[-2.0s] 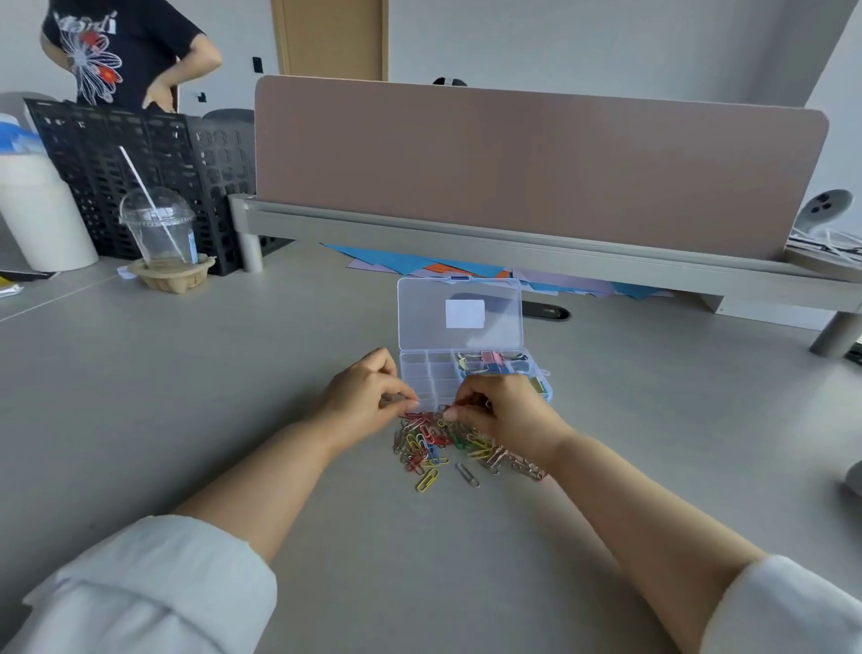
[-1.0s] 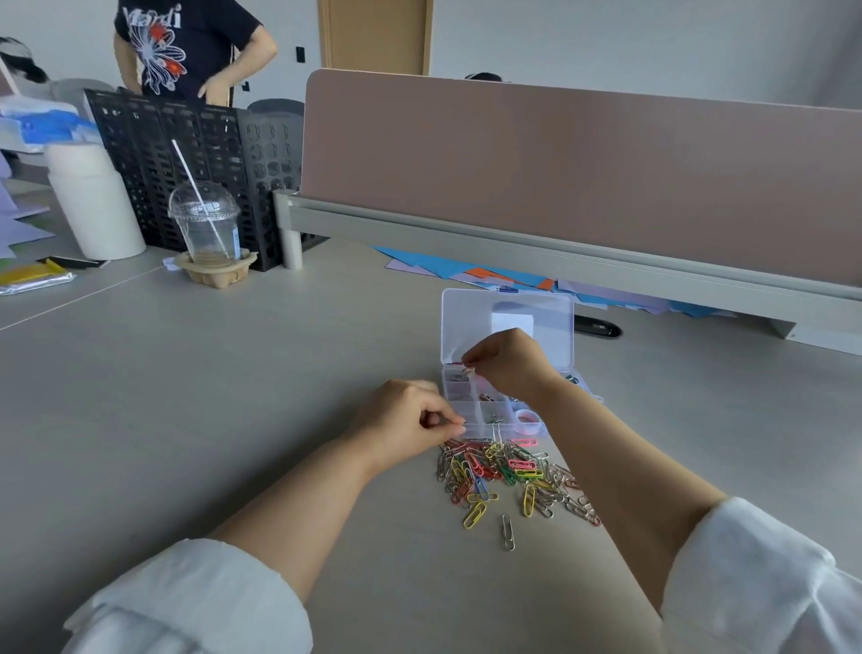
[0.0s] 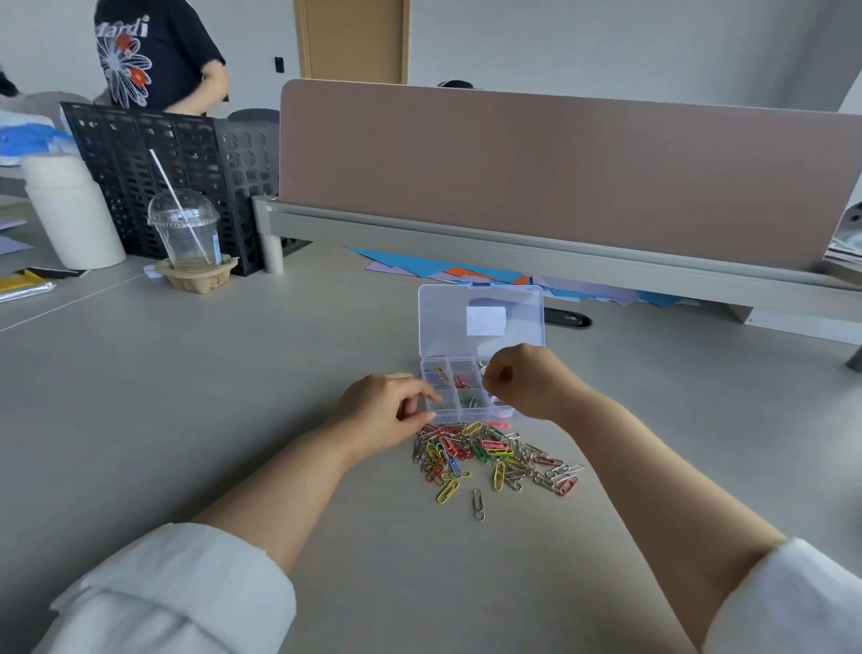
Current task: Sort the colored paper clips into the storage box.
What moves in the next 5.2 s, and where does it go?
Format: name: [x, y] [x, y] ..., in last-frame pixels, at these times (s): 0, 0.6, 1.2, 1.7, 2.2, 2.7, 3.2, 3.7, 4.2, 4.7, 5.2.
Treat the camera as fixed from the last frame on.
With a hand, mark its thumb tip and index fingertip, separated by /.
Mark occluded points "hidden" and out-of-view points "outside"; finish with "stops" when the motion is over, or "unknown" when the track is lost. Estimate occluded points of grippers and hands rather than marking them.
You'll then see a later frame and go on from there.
bunch of colored paper clips: [444, 450] [444, 450] [444, 450] [441, 455] [442, 440] [409, 415] [394, 400] [392, 401] [397, 389] [397, 393] [448, 337]
bunch of colored paper clips: [493, 450] [493, 450] [493, 450] [493, 450] [474, 440] [490, 402] [444, 362] [438, 364] [441, 371] [440, 378] [442, 382]
left hand: [432, 414]/[438, 402] [431, 412]/[435, 407] [433, 414]/[435, 408] [448, 516]/[425, 426] [452, 461]/[448, 429] [431, 428]/[425, 425] [421, 407]/[415, 408] [420, 407]/[418, 408] [423, 391]/[421, 394] [422, 396]/[418, 398] [468, 336]/[460, 346]
right hand: [492, 376]/[490, 386] [459, 360]/[430, 344] [458, 341]/[441, 338] [550, 515]/[543, 432] [463, 460]/[475, 423] [468, 418]/[478, 414] [431, 369]/[437, 369] [439, 351]/[428, 349] [465, 351]/[436, 353] [470, 364]/[435, 372] [513, 346]/[494, 344]

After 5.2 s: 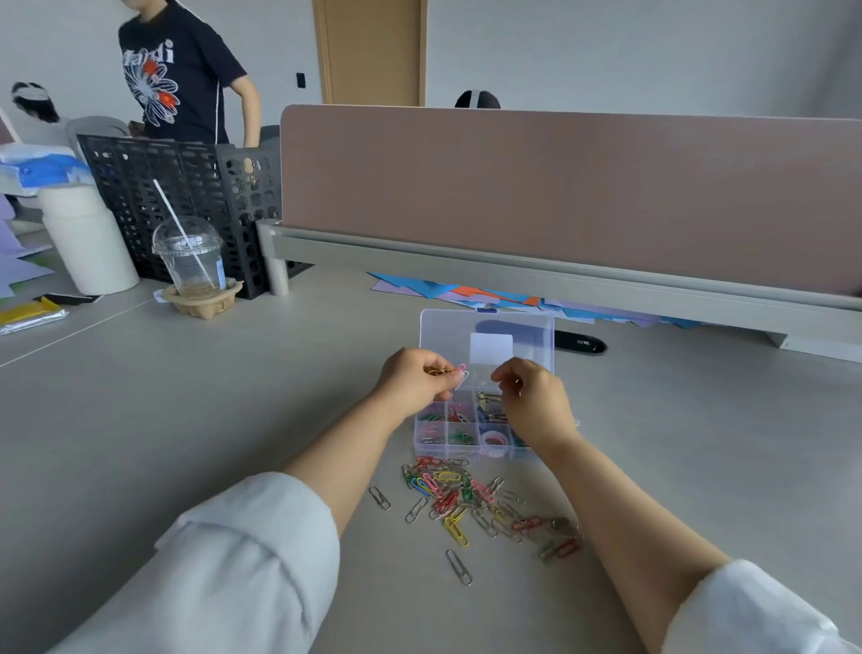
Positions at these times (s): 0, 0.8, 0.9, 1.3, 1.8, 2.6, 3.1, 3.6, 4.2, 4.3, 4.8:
bunch of colored paper clips: [444, 372] [456, 399] [456, 398] [437, 397] [436, 408] hidden hidden hidden hidden hidden hidden
bunch of colored paper clips: [453, 494] [453, 494] [453, 494] [453, 494] [453, 494] [464, 513] [456, 492] [444, 475] [429, 414] [428, 407] [420, 404]
left hand: [467, 371]/[458, 381] [461, 391]/[458, 391] [461, 387]/[460, 383] [449, 384]/[436, 389] [409, 379]/[431, 378] [442, 559]/[426, 472] [454, 502]/[446, 468] [442, 481]/[440, 470] [424, 425]/[426, 410] [424, 420]/[425, 405] [420, 413]/[424, 405]
right hand: [515, 381]/[496, 378] [514, 382]/[495, 377] [514, 381]/[496, 377] [512, 381]/[494, 377] [515, 377]/[496, 369] [525, 554]/[512, 488] [466, 512]/[459, 477] [477, 486]/[477, 486] [465, 415]/[457, 409] [464, 417]/[456, 409] [470, 410]/[450, 407]

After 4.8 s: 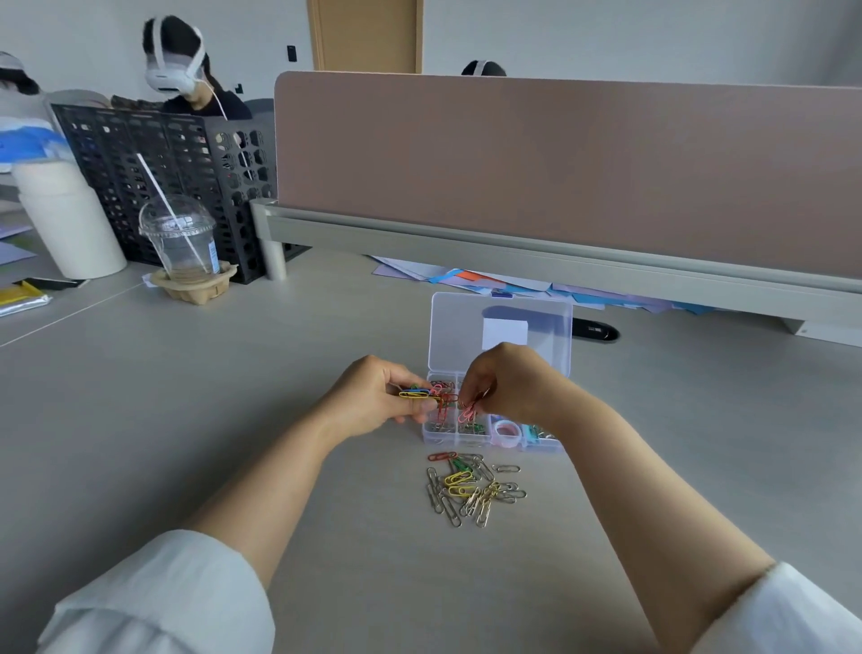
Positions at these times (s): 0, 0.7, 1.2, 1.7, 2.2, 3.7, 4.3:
bunch of colored paper clips: [431, 396] [422, 401] [432, 408] [430, 380] [470, 383] hidden hidden
left hand: [431, 406]/[434, 397] [432, 407]/[437, 393] [434, 409]/[447, 408] [443, 386]/[446, 372] [459, 372]/[467, 372] [466, 519]/[461, 455] [448, 475]/[435, 461]
right hand: [483, 402]/[462, 399] [480, 399]/[458, 393] [476, 404]/[453, 406] [511, 372]/[483, 371] [526, 364]/[509, 359] [466, 518]/[450, 460] [475, 473]/[463, 462]

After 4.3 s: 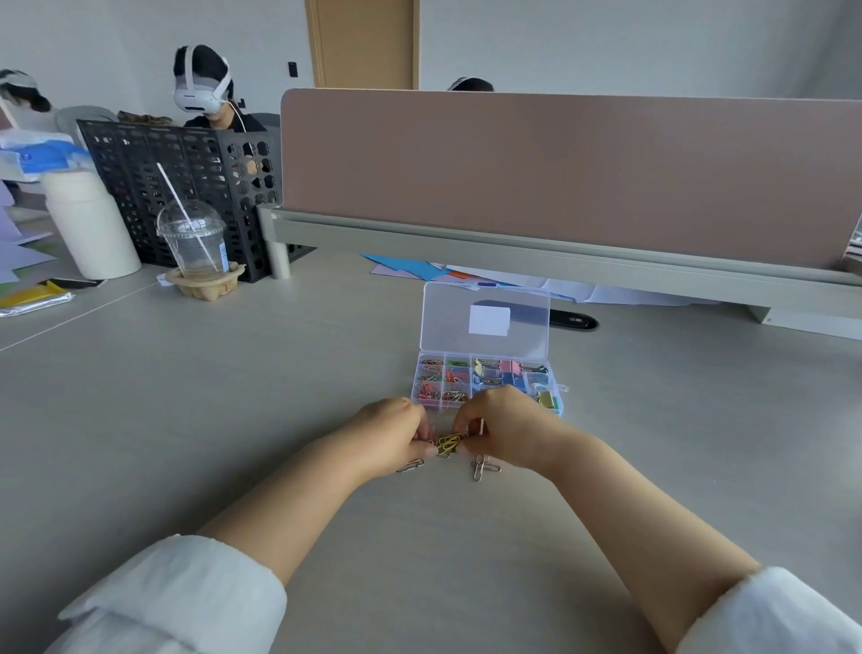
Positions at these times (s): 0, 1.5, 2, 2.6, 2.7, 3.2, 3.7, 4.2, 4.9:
bunch of silver and yellow paper clips: [448, 442] [438, 368] [448, 373] [446, 375] [446, 375] hidden hidden hidden hidden
small bunch of paper clips: hidden [454, 456] [454, 456] [454, 456] [454, 456] [454, 456] [454, 456] [447, 458] [440, 439]
left hand: [436, 440]/[425, 430] [421, 366]/[416, 359] [441, 370]/[434, 364] [417, 367]/[443, 353] [422, 372]/[449, 353] [416, 390]/[432, 368] [413, 417]/[436, 423] [420, 510]/[432, 429] [436, 440]/[433, 424]
right hand: [460, 437]/[451, 430] [474, 367]/[442, 358] [469, 371]/[452, 370] [483, 368]/[460, 368] [491, 371]/[468, 369] [511, 392]/[504, 410] [495, 424]/[465, 421] [482, 498]/[470, 438] [446, 443]/[442, 431]

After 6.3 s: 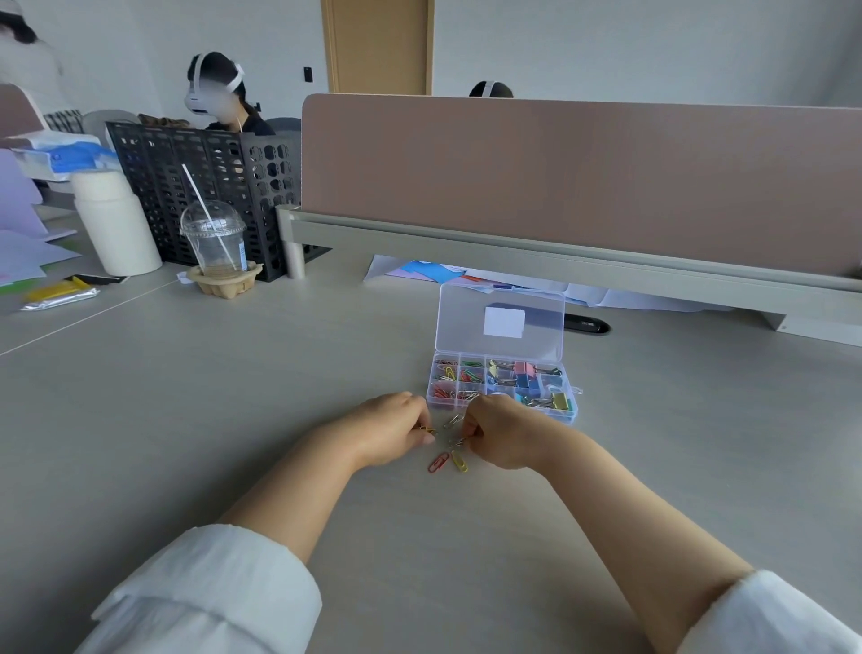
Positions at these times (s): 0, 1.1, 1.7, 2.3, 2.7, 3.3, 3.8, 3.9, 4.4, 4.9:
small bunch of paper clips: [442, 430] [422, 386] [448, 379] [451, 391] [449, 393] hidden hidden hidden hidden hidden
silver paper clip: hidden [499, 444] [499, 444] [499, 444] [499, 444] [492, 445] [491, 447] [491, 447] [490, 449] [482, 446]
silver paper clip: [454, 421] [454, 421] [454, 421] [454, 421] [454, 421] [454, 421] [466, 434] [475, 438] hidden hidden
silver paper clip: hidden [414, 420] hidden hidden hidden [412, 417] hidden hidden hidden [373, 432]
left hand: [433, 429]/[423, 423] [434, 390]/[428, 395] [462, 382]/[449, 377] [430, 381]/[455, 387] [426, 387]/[446, 387] [398, 411]/[402, 407] [407, 419]/[411, 417] [409, 422]/[410, 419] [398, 418]/[402, 416] [388, 423]/[383, 420]
right hand: [479, 430]/[476, 440] [496, 388]/[480, 386] [501, 379]/[488, 379] [501, 382]/[478, 381] [510, 391]/[495, 394] [505, 431]/[480, 437] [478, 432]/[462, 427] [481, 433]/[471, 429] [496, 434]/[487, 425] [499, 437]/[486, 441]

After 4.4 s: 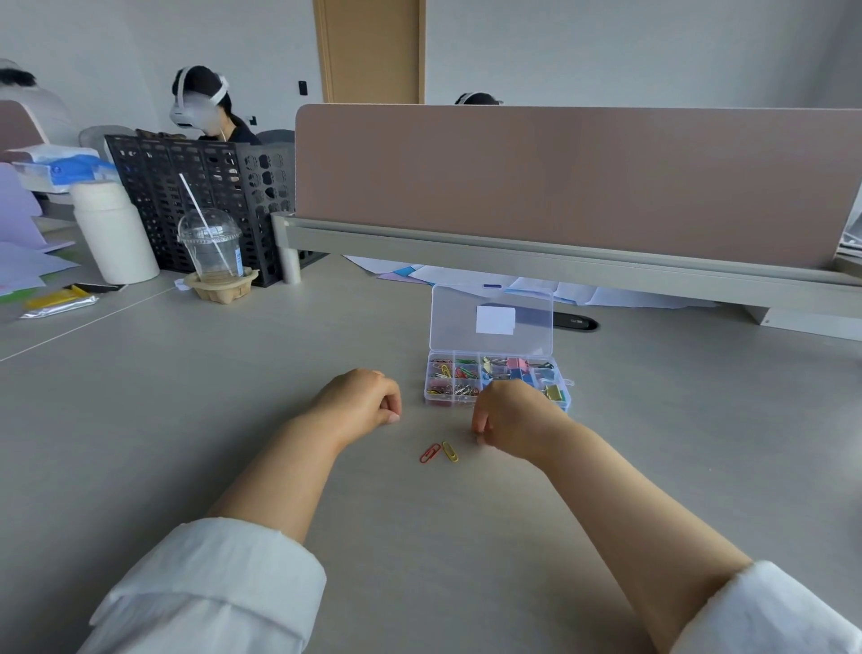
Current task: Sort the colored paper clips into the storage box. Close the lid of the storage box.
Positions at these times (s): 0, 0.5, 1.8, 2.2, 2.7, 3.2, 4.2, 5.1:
clear plastic storage box with hinged lid: [494, 353] [494, 353] [494, 353] [494, 353] [494, 353] [494, 353] [498, 353] [496, 372]
red paper clip: [430, 453] [430, 453] [421, 445] [431, 386] [439, 346] [449, 346] hidden hidden
yellow paper clip: [450, 452] [450, 452] [456, 456] [466, 446] [471, 353] [467, 360] hidden hidden
left hand: [392, 413]/[395, 411] [381, 418]/[377, 414] [428, 439]/[417, 450] [427, 386]/[419, 388] [436, 349]/[430, 350] [451, 341]/[445, 342] [457, 403]/[449, 364] [461, 391]/[461, 358]
right hand: [487, 425]/[478, 418] [490, 428]/[477, 434] [460, 436]/[451, 435] [468, 434]/[460, 431] [478, 352]/[468, 349] [482, 350]/[466, 352] [499, 293]/[509, 274] [517, 374]/[519, 375]

